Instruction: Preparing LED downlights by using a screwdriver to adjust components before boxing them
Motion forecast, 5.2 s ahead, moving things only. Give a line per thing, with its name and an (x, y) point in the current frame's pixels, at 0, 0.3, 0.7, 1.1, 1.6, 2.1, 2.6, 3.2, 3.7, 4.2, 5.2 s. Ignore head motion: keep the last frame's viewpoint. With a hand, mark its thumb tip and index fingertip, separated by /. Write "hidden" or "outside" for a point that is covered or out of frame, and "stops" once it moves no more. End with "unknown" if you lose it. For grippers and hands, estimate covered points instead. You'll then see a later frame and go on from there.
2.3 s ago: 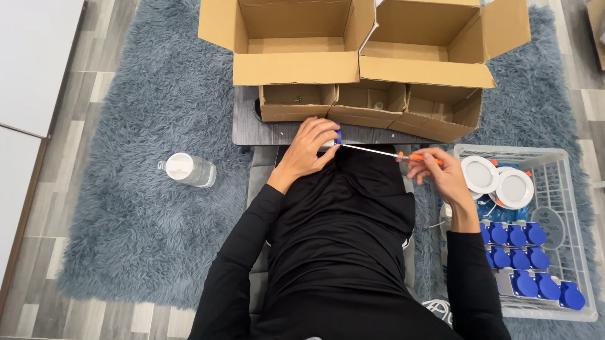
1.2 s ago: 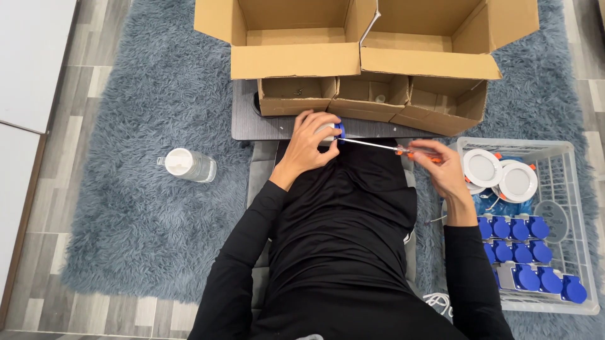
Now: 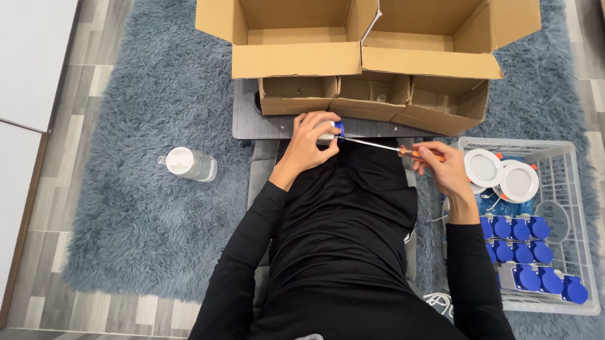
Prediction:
orange-handled screwdriver: (400, 150) (405, 152) (406, 150) (378, 171) (351, 187) (350, 192) (351, 192) (352, 189) (352, 189) (352, 189) (364, 191)
blue socket front with flip lid: (339, 129) (339, 132) (338, 126) (339, 127) (339, 133) (335, 131) (330, 126) (352, 155) (356, 154) (339, 141) (310, 131)
black rubber gasket: hidden hidden hidden hidden hidden hidden hidden hidden (372, 151) (391, 134) (433, 95)
left hand: (335, 142)/(337, 135) (339, 139)/(341, 132) (338, 129)/(341, 126) (306, 92)/(306, 91) (338, 141)/(343, 123) (325, 147)/(339, 132) (331, 145)/(339, 122) (360, 170)/(359, 149) (364, 169)/(360, 149) (348, 156)/(335, 133) (293, 118)/(316, 115)
right hand: (421, 147)/(414, 143) (427, 150)/(420, 144) (430, 149)/(422, 144) (404, 165)/(396, 161) (369, 190)/(364, 181) (364, 200)/(358, 187) (362, 202)/(357, 190) (371, 149)/(369, 137) (382, 138)/(379, 137) (470, 91)/(469, 88) (375, 203)/(372, 191)

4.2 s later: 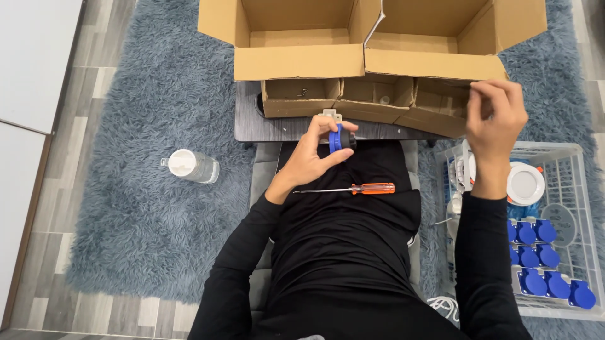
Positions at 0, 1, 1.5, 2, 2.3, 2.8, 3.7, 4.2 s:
orange-handled screwdriver: (354, 190) (365, 191) (386, 176) (389, 176) (387, 179) (379, 179) (361, 180) (361, 178)
blue socket front with flip lid: (340, 141) (311, 130) (315, 141) (312, 145) (314, 147) (312, 146) (306, 139) (301, 136)
black rubber gasket: (393, 133) (438, 95) stops
left hand: (349, 156)/(336, 133) (294, 117)/(318, 114) (317, 128)/(325, 129) (330, 137)/(329, 135) (335, 138)/(330, 139) (333, 134)/(325, 142) (324, 125)/(320, 137) (320, 122)/(316, 134)
right hand: (474, 90)/(473, 87) (377, 203)/(375, 191) (394, 191)/(397, 176) (393, 189)/(399, 174) (391, 189)/(396, 175) (385, 190)/(387, 175) (372, 191)/(365, 184) (369, 189)/(364, 179)

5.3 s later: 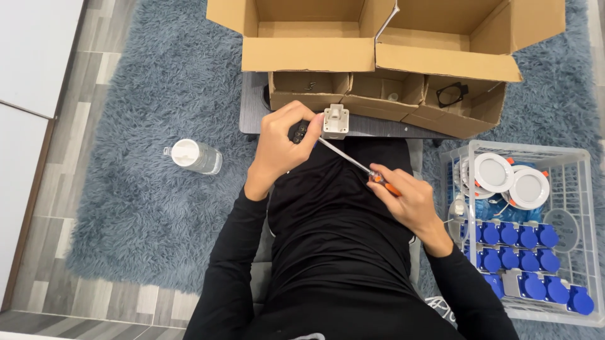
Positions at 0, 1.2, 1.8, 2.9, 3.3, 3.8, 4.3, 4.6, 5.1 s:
orange-handled screwdriver: (369, 172) (368, 174) (370, 178) (364, 173) (366, 175) (363, 180) stops
blue socket front with flip lid: (300, 131) (306, 125) (315, 129) (305, 122) (307, 121) (310, 123) stops
left hand: (322, 114)/(317, 129) (329, 111)/(317, 124) (341, 122)/(322, 128) (330, 109)/(322, 124) stops
right hand: (371, 180)/(373, 165) (370, 183)/(373, 168) (376, 190)/(374, 191) (367, 187)/(366, 173) (368, 187)/(366, 173) (368, 192)/(360, 183) stops

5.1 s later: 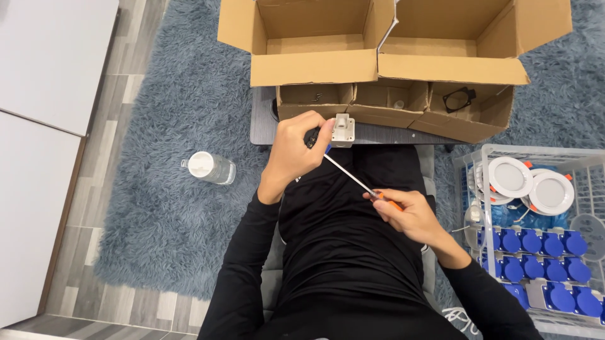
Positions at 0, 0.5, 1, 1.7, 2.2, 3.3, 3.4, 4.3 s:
orange-handled screwdriver: (371, 193) (368, 193) (371, 192) (376, 183) (373, 185) (378, 181) (375, 184) (366, 195)
blue socket front with flip lid: (314, 139) (313, 139) (315, 139) (312, 135) (311, 135) (310, 135) (310, 136) (298, 133)
left hand: (334, 119)/(326, 140) (332, 118)/(324, 140) (333, 120)/(326, 141) (329, 116)/(323, 139) (330, 117)/(323, 137) (330, 116)/(324, 136) (329, 114)/(323, 135) (320, 121)/(315, 128)
right hand: (378, 202)/(370, 194) (377, 201)/(368, 195) (380, 201)/(370, 194) (375, 197)/(374, 181) (377, 194)/(370, 184) (379, 194)/(377, 179) (378, 195)/(377, 178) (374, 203)/(371, 190)

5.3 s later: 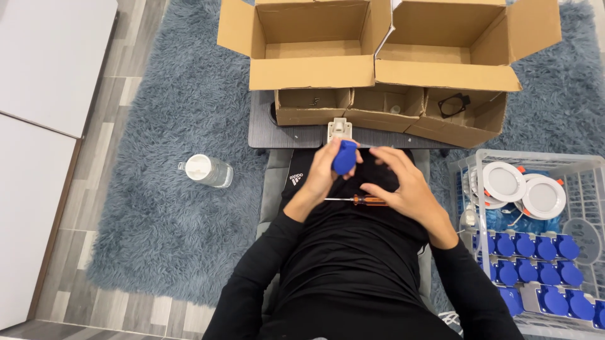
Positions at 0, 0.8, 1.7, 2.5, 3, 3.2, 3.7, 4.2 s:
blue socket front with flip lid: (344, 158) (363, 179) (368, 195) (366, 197) (365, 195) (370, 195) (367, 184) (355, 113)
left hand: (334, 138)/(357, 144) (352, 150)/(371, 172) (360, 164)/(380, 181) (361, 167)/(381, 198) (356, 164)/(382, 192) (358, 165)/(382, 199) (361, 165)/(383, 171) (371, 130)/(370, 100)
right hand: (362, 188)/(365, 155) (368, 196)/(367, 162) (355, 210)/(370, 173) (389, 221)/(375, 181) (376, 223)/(375, 182) (412, 195)/(381, 181) (357, 190)/(376, 166) (376, 169)/(406, 141)

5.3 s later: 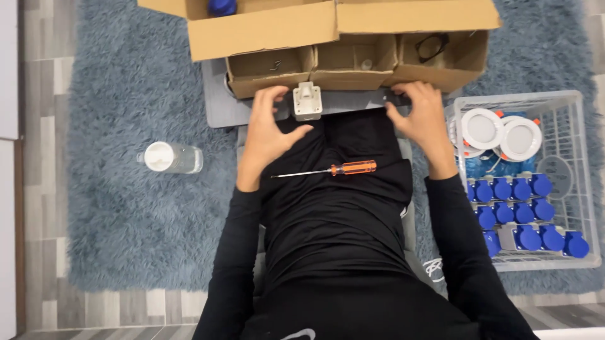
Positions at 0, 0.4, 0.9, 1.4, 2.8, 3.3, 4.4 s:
white socket base: (307, 101) (303, 106) (209, 123) (242, 120) (301, 109) stops
left hand: (310, 127)/(286, 90) (314, 121)/(288, 90) (223, 138)/(189, 101) (251, 133)/(228, 100) (308, 125)/(292, 90) (308, 127)/(292, 92) (312, 130)/(291, 100)
right hand: (385, 108)/(391, 93) (383, 107)/(383, 94) (281, 131)/(277, 113) (273, 120)/(275, 117) (381, 103)/(384, 91) (381, 107)/(379, 102) (319, 101)/(316, 99)

